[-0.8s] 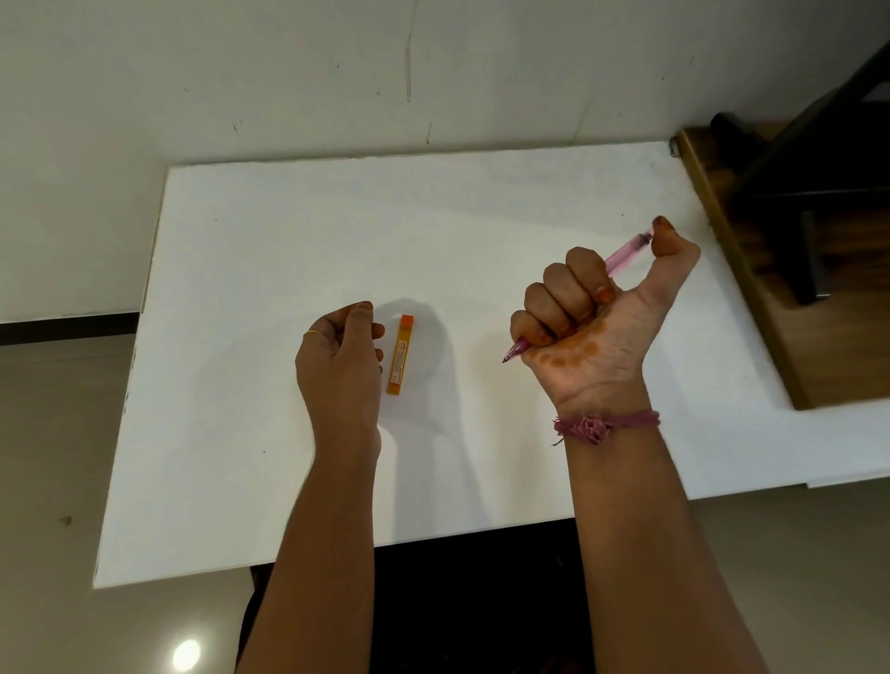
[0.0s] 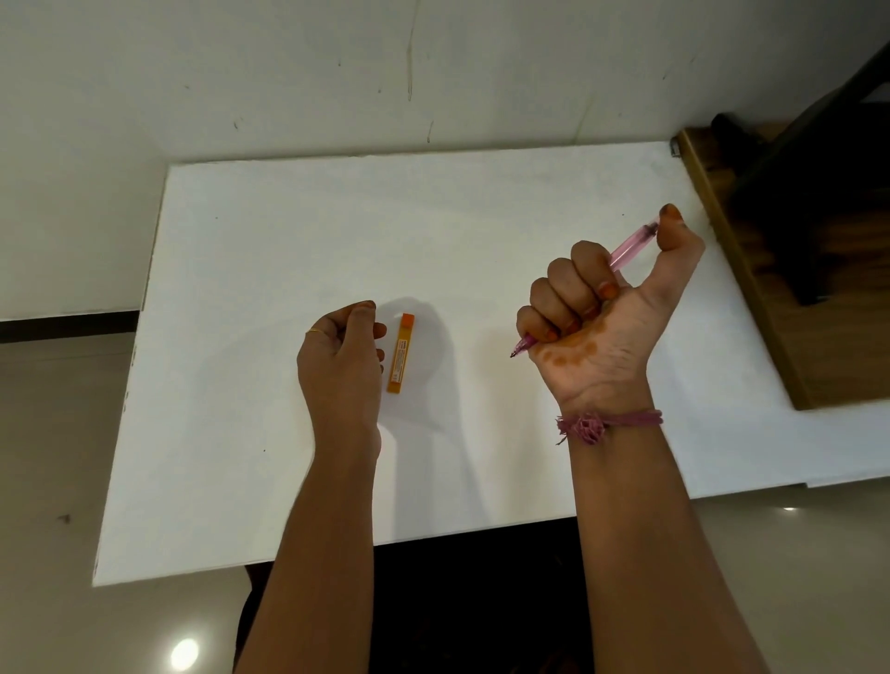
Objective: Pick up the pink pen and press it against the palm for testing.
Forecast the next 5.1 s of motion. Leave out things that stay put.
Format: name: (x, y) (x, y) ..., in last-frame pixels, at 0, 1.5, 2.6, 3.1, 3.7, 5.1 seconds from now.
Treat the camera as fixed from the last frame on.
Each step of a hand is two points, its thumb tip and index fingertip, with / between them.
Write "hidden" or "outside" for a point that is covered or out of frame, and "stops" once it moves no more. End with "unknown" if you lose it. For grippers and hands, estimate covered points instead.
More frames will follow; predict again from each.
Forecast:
pink pen: (585, 289) (585, 288) (585, 283) (583, 285) (588, 283) (546, 282)
left hand: (363, 303)/(374, 312) (360, 306)/(371, 312) (362, 306)/(372, 312) (362, 306)/(372, 313) (361, 307)/(371, 313) (385, 329)/(377, 331)
right hand: (654, 215)/(608, 298) (662, 218)/(607, 296) (658, 206)/(609, 290) (657, 214)/(605, 294) (669, 216)/(608, 294) (572, 245)/(554, 263)

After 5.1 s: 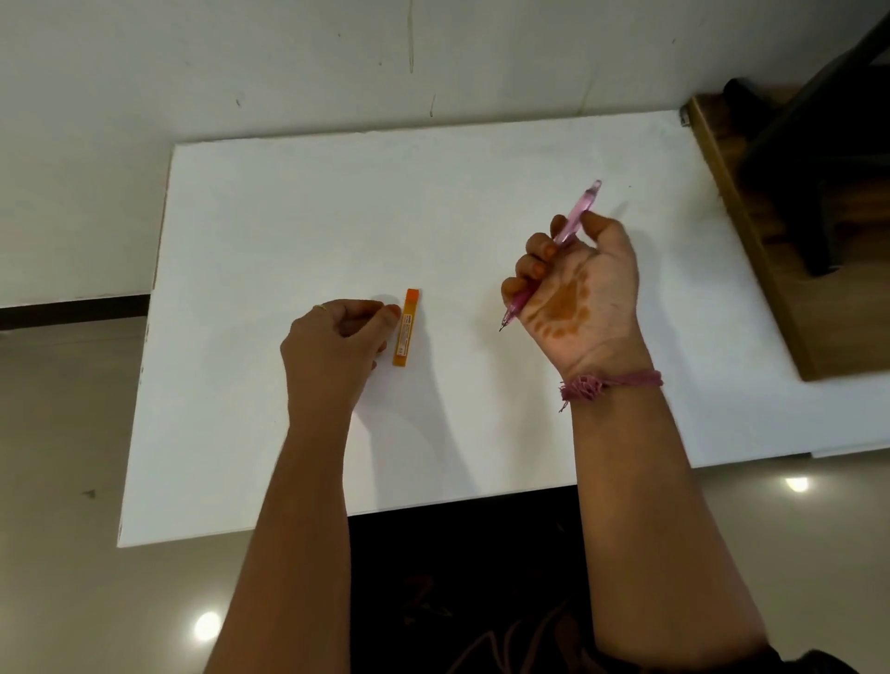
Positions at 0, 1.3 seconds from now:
pink pen: (551, 254) (459, 337)
orange pencil lead case: (406, 328) (425, 335)
left hand: (391, 304)/(383, 307) (430, 322)/(417, 326)
right hand: (576, 216)/(559, 234) (451, 301)/(467, 301)

